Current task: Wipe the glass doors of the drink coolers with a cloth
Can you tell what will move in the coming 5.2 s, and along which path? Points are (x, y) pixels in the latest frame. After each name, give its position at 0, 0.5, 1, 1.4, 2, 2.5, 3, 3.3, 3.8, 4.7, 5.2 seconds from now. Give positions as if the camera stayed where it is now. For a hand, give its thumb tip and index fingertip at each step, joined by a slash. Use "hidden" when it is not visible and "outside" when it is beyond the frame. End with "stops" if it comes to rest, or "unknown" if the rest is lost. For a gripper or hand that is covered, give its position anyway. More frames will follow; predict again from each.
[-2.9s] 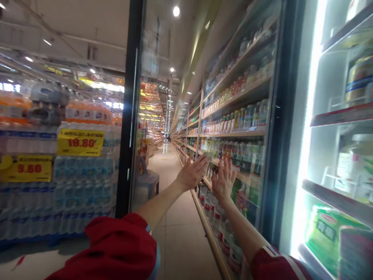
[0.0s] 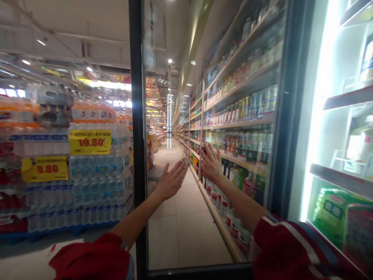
small pale patterned cloth: (184, 163) (190, 157) (193, 156) (201, 165) (191, 157) (225, 161) (233, 168) (215, 173) (227, 182) (230, 180) (196, 174)
left hand: (179, 178)/(187, 167) (187, 172)/(193, 161) (191, 170)/(198, 159) (193, 178)/(202, 170) (187, 180)/(183, 161) (187, 179)/(182, 162) (188, 180)/(185, 164) (198, 189)/(200, 174) (208, 198)/(213, 185) (185, 204)/(186, 188) (169, 204)/(168, 185)
right hand: (202, 160)/(198, 149) (213, 162)/(210, 151) (211, 166)/(206, 155) (212, 170)/(207, 159) (184, 173)/(183, 163) (219, 174)/(217, 170) (227, 177)/(226, 167) (215, 189)/(209, 179) (225, 193)/(221, 181) (223, 195)/(223, 182) (196, 190)/(191, 179)

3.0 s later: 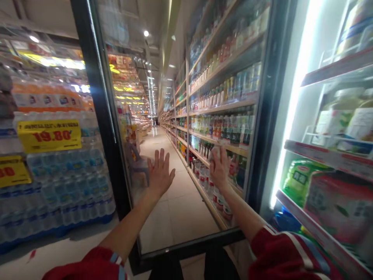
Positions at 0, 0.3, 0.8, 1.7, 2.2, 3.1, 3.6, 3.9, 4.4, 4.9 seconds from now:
small pale patterned cloth: (217, 152) (201, 158) (212, 165) (215, 163) (181, 161) (144, 164) (164, 149) (180, 152) (196, 143) (222, 142)
left hand: (173, 168)/(168, 152) (184, 176)/(185, 161) (195, 183)/(199, 170) (172, 191)/(172, 176) (155, 193)/(152, 176) (141, 197)/(135, 181) (148, 189)/(143, 171) (161, 182)/(161, 165) (173, 173)/(174, 156) (186, 168)/(188, 153)
right hand: (212, 161)/(211, 151) (201, 173)/(195, 164) (210, 176)/(206, 165) (209, 178)/(209, 166) (183, 177)/(176, 166) (152, 180)/(143, 174) (170, 167)/(161, 159) (184, 167)/(175, 160) (197, 158)/(191, 149) (216, 153)/(214, 141)

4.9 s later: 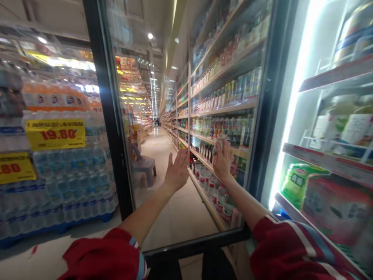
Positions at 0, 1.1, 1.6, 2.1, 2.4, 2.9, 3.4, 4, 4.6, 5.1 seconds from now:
small pale patterned cloth: (221, 143) (235, 128) (236, 119) (225, 117) (187, 122) (169, 124) (152, 125) (141, 126) (198, 115) (207, 123)
right hand: (216, 154)/(214, 143) (232, 138)/(231, 127) (230, 132)/(229, 120) (220, 128)/(219, 116) (192, 136)/(184, 128) (175, 138)/(167, 130) (163, 140)/(152, 132) (155, 140)/(143, 134) (197, 131)/(191, 120) (200, 138)/(200, 127)

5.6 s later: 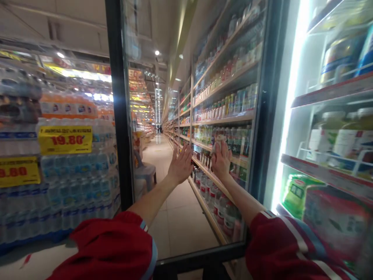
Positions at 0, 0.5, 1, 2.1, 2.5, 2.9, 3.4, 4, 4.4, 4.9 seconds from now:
small pale patterned cloth: (220, 142) (223, 152) (227, 156) (213, 167) (201, 167) (182, 172) (174, 172) (160, 169) (153, 153) (162, 157)
left hand: (192, 164)/(193, 150) (196, 170)/(197, 155) (199, 176)/(200, 162) (184, 189)/(186, 175) (175, 190)/(177, 177) (161, 192)/(162, 178) (171, 183)/(171, 171) (154, 176)/(154, 164) (155, 169)/(156, 156) (162, 173)/(163, 161)
right hand: (214, 153)/(215, 143) (218, 161)/(218, 150) (222, 169)/(222, 157) (210, 181)/(208, 168) (199, 182)/(195, 170) (185, 187)/(178, 177) (174, 182)/(175, 167) (160, 175)/(164, 162) (171, 171)/(165, 162) (179, 174)/(173, 163)

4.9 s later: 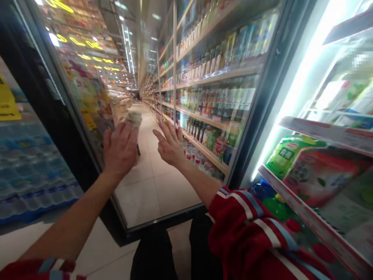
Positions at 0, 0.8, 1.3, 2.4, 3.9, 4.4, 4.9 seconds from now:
small pale patterned cloth: (132, 121) (136, 125) (152, 135) (155, 140) (174, 127) (170, 135) (186, 135)
left hand: (135, 143)/(135, 128) (142, 146)/(142, 132) (150, 151)/(154, 140) (145, 156)/(157, 146) (154, 165)/(153, 150) (155, 167)/(153, 152) (156, 168)/(155, 153)
right hand: (160, 144)/(151, 131) (158, 141)/(152, 129) (162, 148)/(155, 136) (164, 154)/(158, 141) (176, 146)/(170, 132) (176, 153)/(168, 141) (186, 154)/(184, 141)

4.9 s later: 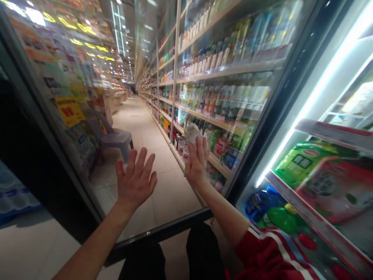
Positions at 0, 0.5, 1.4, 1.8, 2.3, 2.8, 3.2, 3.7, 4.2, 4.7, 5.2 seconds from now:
small pale patterned cloth: (192, 135) (198, 130) (138, 119) (89, 95) (100, 135) (154, 118) (176, 119) (181, 133) (189, 123) (159, 153) (144, 168)
left hand: (154, 172)/(154, 155) (153, 169)/(152, 154) (126, 178)/(132, 160) (69, 184)/(48, 162) (88, 178)/(89, 151) (114, 166)/(121, 143) (124, 169)/(134, 146) (144, 165)/(154, 145) (152, 151)/(162, 131) (153, 146)/(150, 143) (142, 179)/(139, 165)
right hand: (191, 157)/(190, 142) (193, 154)/(192, 140) (155, 146)/(138, 134) (117, 135)/(92, 117) (134, 156)/(111, 148) (172, 143)/(156, 132) (185, 144)/(174, 131) (192, 147)/(181, 139) (196, 144)/(187, 130) (158, 160)/(157, 143) (163, 165)/(161, 156)

